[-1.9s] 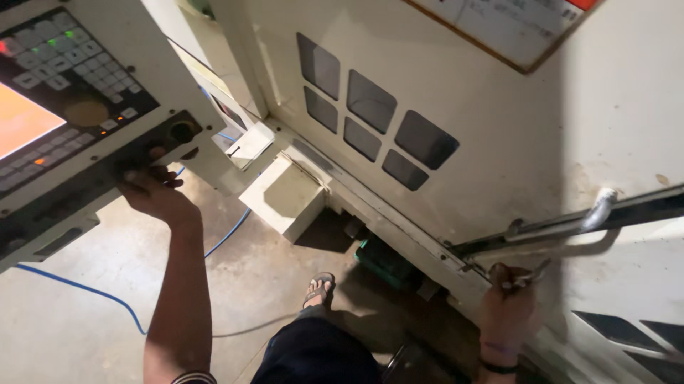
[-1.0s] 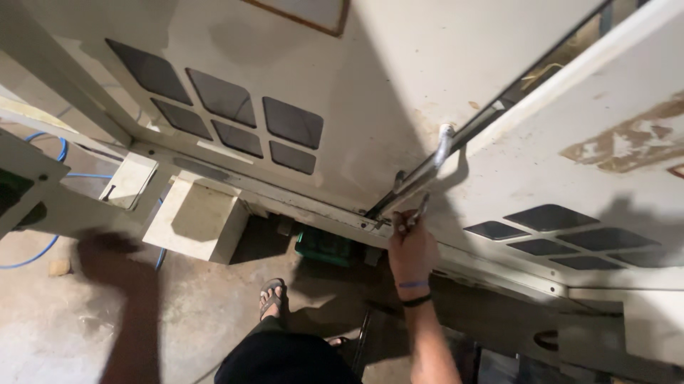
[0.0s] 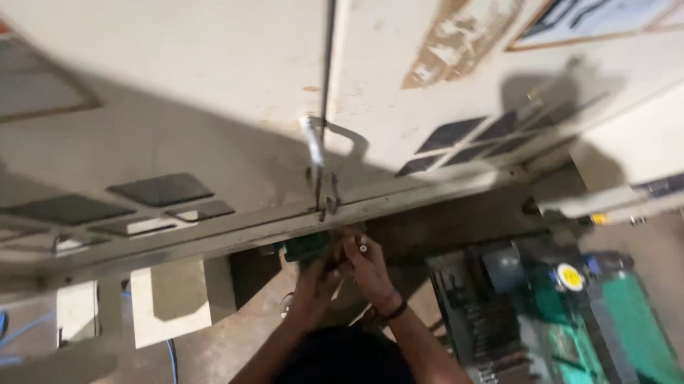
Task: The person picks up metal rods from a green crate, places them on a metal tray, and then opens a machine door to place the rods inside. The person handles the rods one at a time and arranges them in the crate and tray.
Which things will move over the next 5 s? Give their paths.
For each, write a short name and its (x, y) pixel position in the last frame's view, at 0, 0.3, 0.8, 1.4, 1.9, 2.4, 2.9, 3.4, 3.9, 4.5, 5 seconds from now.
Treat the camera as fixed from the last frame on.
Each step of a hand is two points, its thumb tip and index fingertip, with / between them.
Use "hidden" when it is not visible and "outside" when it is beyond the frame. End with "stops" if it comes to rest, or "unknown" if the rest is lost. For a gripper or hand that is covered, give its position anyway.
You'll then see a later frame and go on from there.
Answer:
pair of shiny metal rods: (356, 252) (362, 282) (352, 291) (291, 319) (322, 325) (408, 332) (409, 341) (402, 342) (412, 349) (421, 354) (410, 353)
small dark metal gauge: hidden hidden (467, 279) (465, 274) (458, 281) (433, 341) (423, 356) (420, 356) (432, 352) (430, 346) (442, 302)
left hand: (337, 272)/(332, 250) (346, 290)/(347, 279) (346, 308)/(340, 303) (296, 329)/(302, 337) (328, 339)/(329, 346) (408, 347)/(399, 338) (401, 357)/(393, 355) (397, 354)/(388, 356) (411, 362)/(397, 360) (419, 355)/(407, 357) (409, 361)/(386, 360)
right hand: (347, 239)/(337, 225) (373, 260)/(352, 258) (375, 286)/(364, 276) (432, 282)/(450, 260) (436, 298)/(443, 285) (431, 331)/(416, 312) (413, 348)/(399, 324) (404, 340)/(395, 326) (421, 336)/(408, 319) (413, 343)/(405, 328) (433, 295)/(439, 284)

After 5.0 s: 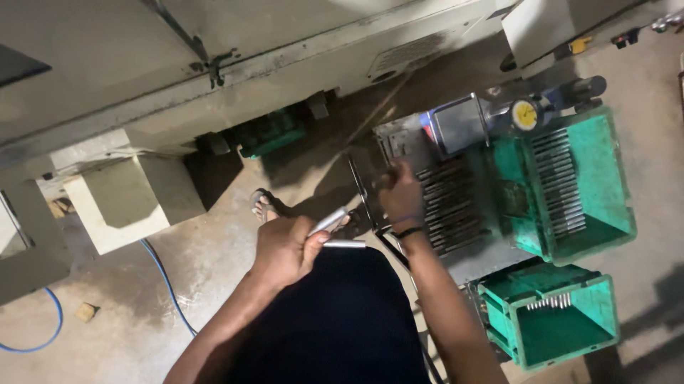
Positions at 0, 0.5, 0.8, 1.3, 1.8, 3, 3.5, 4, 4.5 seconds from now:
pair of shiny metal rods: (332, 229) (295, 224) (266, 220) (290, 211) (334, 215) (339, 226) (334, 218) (336, 216) (327, 213)
small dark metal gauge: (385, 179) (409, 163) hidden hidden hidden hidden hidden hidden hidden
flat metal snap gauge: (398, 145) (398, 145) (398, 139) (367, 159) (334, 216) (332, 231) (330, 222) (330, 226) (325, 210)
left hand: (327, 236)/(309, 238) (284, 229)/(282, 236) (260, 226)/(266, 239) (286, 226)/(285, 228) (325, 228)/(317, 221) (313, 241)/(313, 229) (325, 231)/(314, 228) (326, 229)/(317, 224) (337, 232)/(314, 221)
right hand: (384, 176)/(391, 164) (404, 170)/(412, 163) (380, 154)/(401, 137) (374, 165)/(376, 150) (347, 211)/(336, 208) (338, 223)/(331, 208) (334, 218)/(329, 208) (337, 222)/(330, 211) (331, 213)/(322, 205)

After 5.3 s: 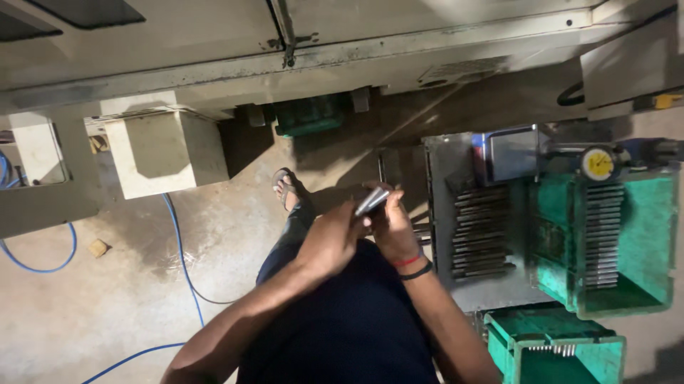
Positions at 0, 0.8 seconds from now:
pair of shiny metal rods: (371, 203) (382, 224)
left hand: (364, 217)/(356, 208) (365, 233)/(363, 220)
right hand: (397, 191)/(367, 185) (376, 208)/(367, 196)

